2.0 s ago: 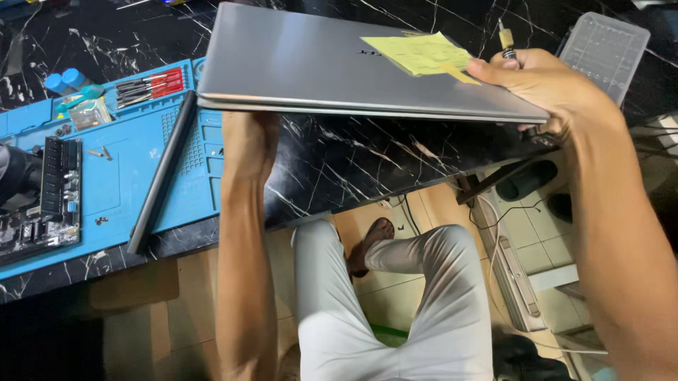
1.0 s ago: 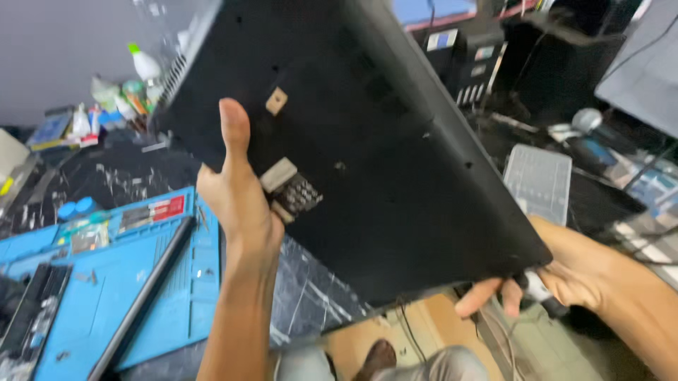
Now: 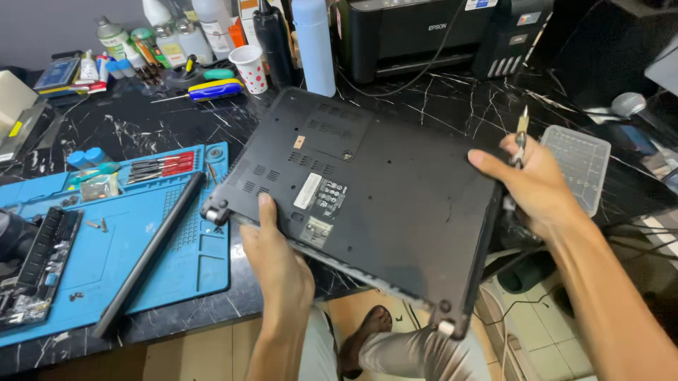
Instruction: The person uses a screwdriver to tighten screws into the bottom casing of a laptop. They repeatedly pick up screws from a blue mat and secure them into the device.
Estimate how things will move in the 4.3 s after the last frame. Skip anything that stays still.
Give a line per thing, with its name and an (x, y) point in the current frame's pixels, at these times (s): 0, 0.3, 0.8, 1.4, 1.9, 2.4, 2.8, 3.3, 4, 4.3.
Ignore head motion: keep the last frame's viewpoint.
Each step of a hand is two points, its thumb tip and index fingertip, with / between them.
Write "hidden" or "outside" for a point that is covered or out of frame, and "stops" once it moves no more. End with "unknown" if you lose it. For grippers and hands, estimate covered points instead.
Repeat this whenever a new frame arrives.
laptop with silver lid and black underside: (355, 201) (370, 223) (398, 270) (411, 246) (410, 217) (403, 210) (405, 190) (392, 215) (390, 223) (383, 220)
black and white precision screwdriver: (516, 169) (498, 261) (503, 309) hidden hidden (489, 296) (462, 290) (460, 301) (457, 283) (450, 277)
left hand: (263, 203)/(263, 193) (285, 149)/(296, 146) (417, 159)/(421, 181) (362, 153)/(326, 124) (289, 281)/(286, 270) (231, 247)/(247, 279) (247, 252)/(246, 192) (247, 253)/(268, 210) (288, 250)/(285, 235) (279, 248)/(282, 230)
right hand: (472, 164)/(505, 161) (476, 286)/(476, 248) (528, 266)/(491, 244) (514, 263)/(503, 233) (495, 242)/(489, 211) (511, 240)/(478, 220) (495, 233)/(488, 188) (499, 246)/(493, 206) (478, 230)/(478, 209) (472, 221)/(472, 213)

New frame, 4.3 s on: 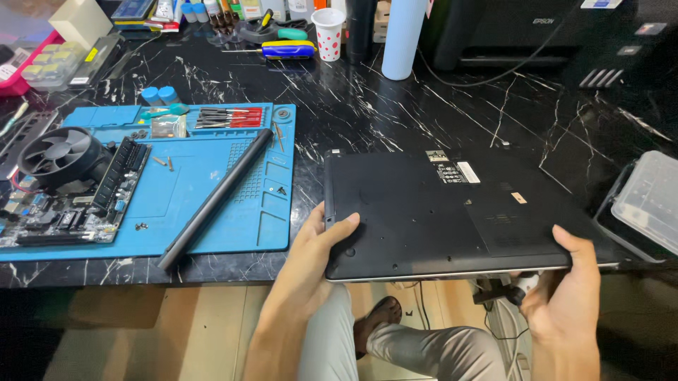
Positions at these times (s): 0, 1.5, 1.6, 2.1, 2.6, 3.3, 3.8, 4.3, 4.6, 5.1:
laptop with silver lid and black underside: (450, 215) (436, 219) (426, 214) stops
black and white precision screwdriver: (519, 287) (597, 299) (549, 295) (370, 259) (357, 251) (318, 263) (312, 274) (317, 270) (320, 263) (316, 262)
left hand: (359, 222)/(356, 204) (368, 301)/(308, 235) (363, 297)/(309, 238) (342, 296)/(314, 260) (332, 294)/(319, 271) (321, 288)/(323, 272) (340, 294)/(324, 272) (344, 292)/(324, 278) (345, 294)/(308, 260) (344, 294)/(313, 263)
right hand: (560, 235)/(558, 227) (533, 303)/(588, 301) (519, 306)/(550, 298) (397, 273)/(374, 262) (356, 277)/(359, 250) (327, 273)/(336, 260) (315, 284)/(337, 273) (319, 289)/(343, 278) (314, 268)/(310, 251) (319, 280)/(320, 258)

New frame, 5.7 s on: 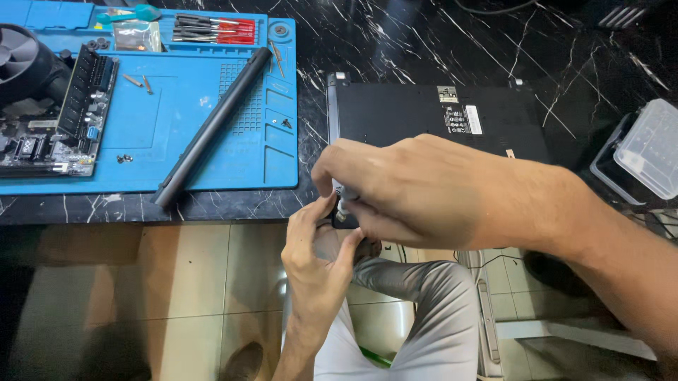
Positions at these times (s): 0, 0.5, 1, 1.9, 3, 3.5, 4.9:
black and white precision screwdriver: (343, 196) (351, 196) (352, 196) (361, 193) (371, 187) (358, 190) (358, 215)
long black laptop battery: (213, 128) (213, 128) (213, 128) (223, 93) (366, 36) stops
left hand: (359, 234)/(332, 200) (354, 236)/(332, 204) (344, 236)/(327, 201) (235, 96)/(223, 87) (377, 65)/(380, 24) (321, 181)/(357, 164) (340, 232)/(340, 220)
right hand: (358, 210)/(335, 188) (344, 207)/(363, 196) (357, 203)/(345, 182) (355, 196)/(353, 183) (366, 207)/(364, 180) (355, 204)/(356, 179) (363, 237)/(347, 208)

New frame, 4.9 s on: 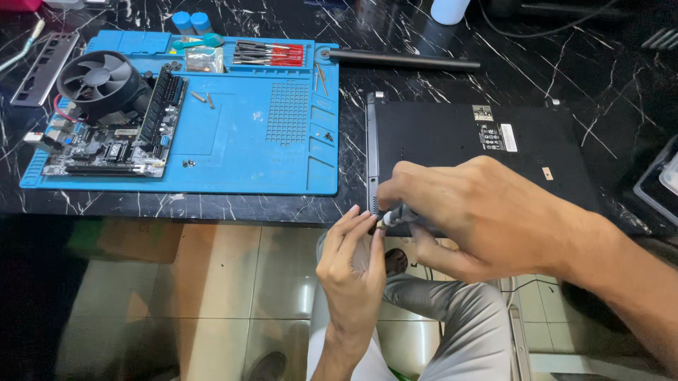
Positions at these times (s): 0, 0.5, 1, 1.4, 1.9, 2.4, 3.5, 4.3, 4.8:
black and white precision screwdriver: (397, 216) (407, 210) (424, 197) (362, 132) (387, 121) (467, 145) (464, 200) (452, 222) hidden
left hand: (375, 236)/(376, 224) (377, 233)/(377, 230) (359, 228)/(364, 224) (271, 167)/(274, 168) (260, 144)/(262, 143) (258, 160)/(273, 135) (432, 244)/(434, 224) (456, 231)/(484, 214) (463, 219)/(472, 216)
right hand: (401, 236)/(388, 209) (396, 230)/(405, 210) (421, 209)/(434, 189) (362, 138)/(383, 127) (398, 117)/(423, 112) (481, 141)/(506, 138) (437, 209)/(457, 192) (454, 198)/(434, 158) (460, 181)/(440, 144)

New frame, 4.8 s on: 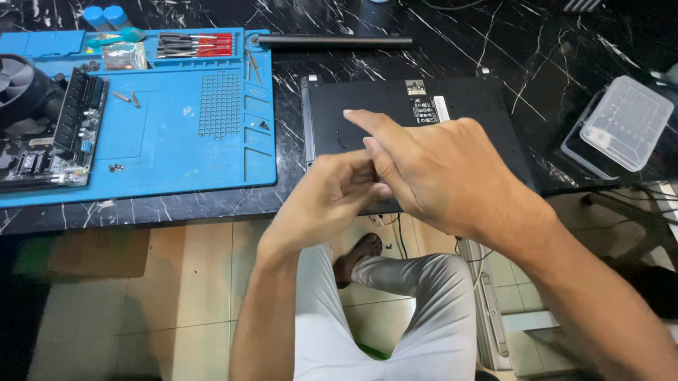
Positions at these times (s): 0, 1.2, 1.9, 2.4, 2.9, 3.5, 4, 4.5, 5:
black and white precision screwdriver: hidden (376, 173) (402, 179) (415, 174) (285, 111) (277, 103) (359, 111) (550, 174) (514, 175)
left hand: (390, 191)/(397, 187) (394, 183)/(388, 177) (376, 221)/(363, 206) (342, 214)/(351, 213) (201, 142)/(203, 141) (206, 134)/(206, 132) (233, 152)/(234, 136) (440, 200)/(468, 178) (423, 208)/(412, 174)
right hand: (378, 154)/(359, 119) (375, 154)/(353, 119) (388, 188)/(387, 146) (407, 177)/(416, 150) (282, 100)/(299, 96) (277, 91)/(292, 91) (363, 98)/(389, 94) (556, 172)/(585, 167) (526, 174)/(549, 172)

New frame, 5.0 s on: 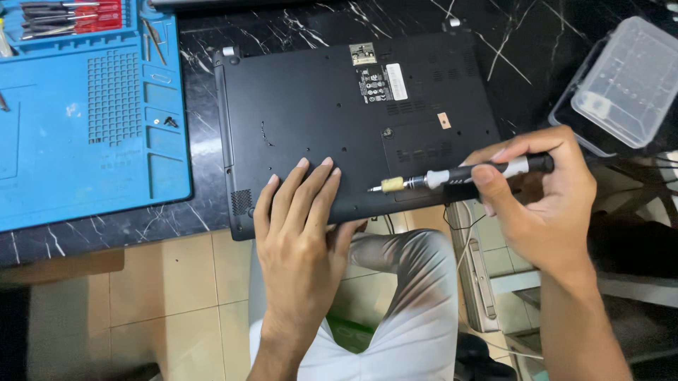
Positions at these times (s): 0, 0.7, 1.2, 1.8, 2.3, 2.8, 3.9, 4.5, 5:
black and white precision screwdriver: (466, 174) (568, 165) (574, 170) (522, 167) (535, 162) (549, 155) hidden (640, 160) (363, 97)
left hand: (360, 217)/(340, 178) (444, 203)/(428, 176) (481, 194)/(479, 163) (534, 162)/(514, 168) (545, 154)/(563, 124) (528, 158)/(543, 167) (522, 169)/(524, 167) (476, 199)/(485, 185) (253, 171)/(255, 164)
right hand: (481, 172)/(510, 168) (585, 146)/(614, 139) (572, 161)/(592, 150) (542, 148)/(531, 106) (556, 117)/(536, 71) (577, 113)/(561, 67) (570, 119)/(549, 92) (625, 149)/outside (346, 86)/(397, 76)

